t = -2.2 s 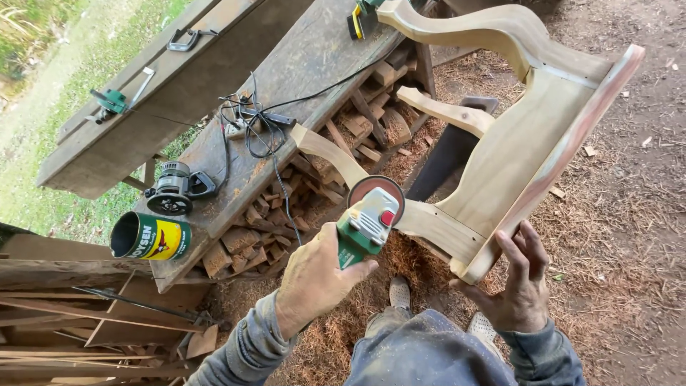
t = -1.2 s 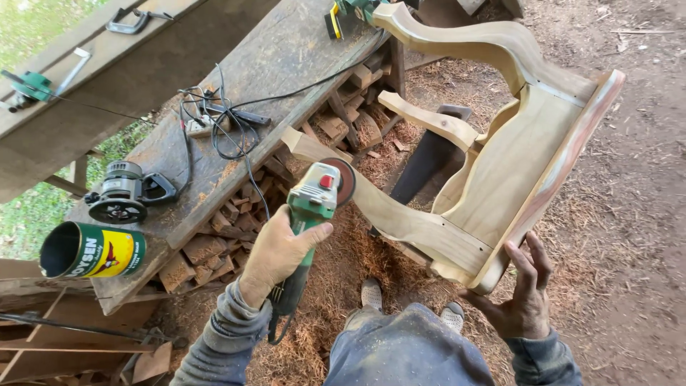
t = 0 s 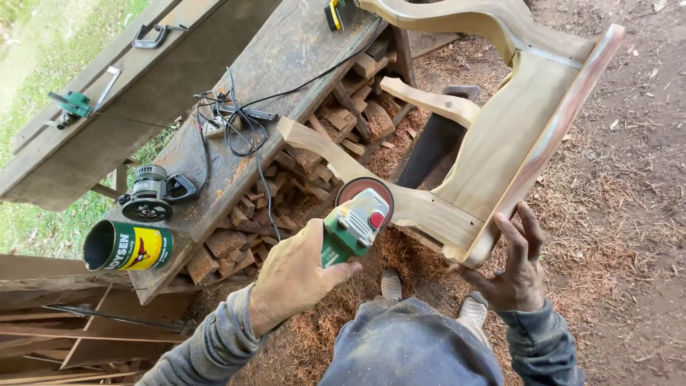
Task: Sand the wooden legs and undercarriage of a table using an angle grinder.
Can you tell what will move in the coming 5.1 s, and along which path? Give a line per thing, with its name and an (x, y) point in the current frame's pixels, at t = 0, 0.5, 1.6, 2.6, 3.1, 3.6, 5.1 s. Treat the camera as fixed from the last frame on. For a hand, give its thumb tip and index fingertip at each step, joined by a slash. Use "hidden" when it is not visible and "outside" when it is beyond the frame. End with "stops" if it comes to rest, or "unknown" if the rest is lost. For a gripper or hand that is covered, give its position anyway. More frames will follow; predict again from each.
green angle grinder: (347, 231) (314, 218) (340, 232) (391, 187) (511, 102) (518, 75) (488, 59)
pale wooden table with curved legs: (502, 137) (499, 138) (510, 143) (496, 176) (482, 164) (482, 165) (488, 135)
left hand: (359, 269)/(323, 242) (325, 252)/(306, 228) (348, 272)/(323, 241) (403, 215)/(397, 187) (540, 113)/(504, 111) (548, 86)/(504, 83) (509, 76)/(471, 71)
right hand: (451, 270)/(500, 217) (454, 273)/(503, 218) (458, 276)/(508, 222) (526, 227)/(562, 168) (557, 110)/(606, 55) (547, 118)/(569, 74) (541, 116)/(559, 73)

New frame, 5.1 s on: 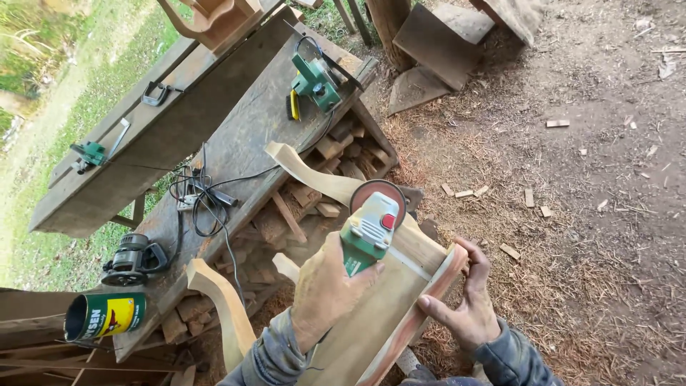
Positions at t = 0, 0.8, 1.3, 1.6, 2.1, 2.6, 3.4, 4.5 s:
green angle grinder: (366, 238) (379, 264) (394, 274) (385, 261) (359, 247) (322, 228) (389, 279) (351, 242)
pale wooden table with curved legs: (362, 320) (367, 337) (364, 345) (366, 338) (362, 330) (361, 320) (365, 340) (364, 319)
left hand: (380, 268)/(350, 246) (392, 294)/(367, 267) (406, 310)/(380, 280) (398, 300)/(369, 273) (375, 279)/(342, 259) (343, 251)/(313, 237) (398, 317)/(376, 283) (366, 275)/(336, 252)

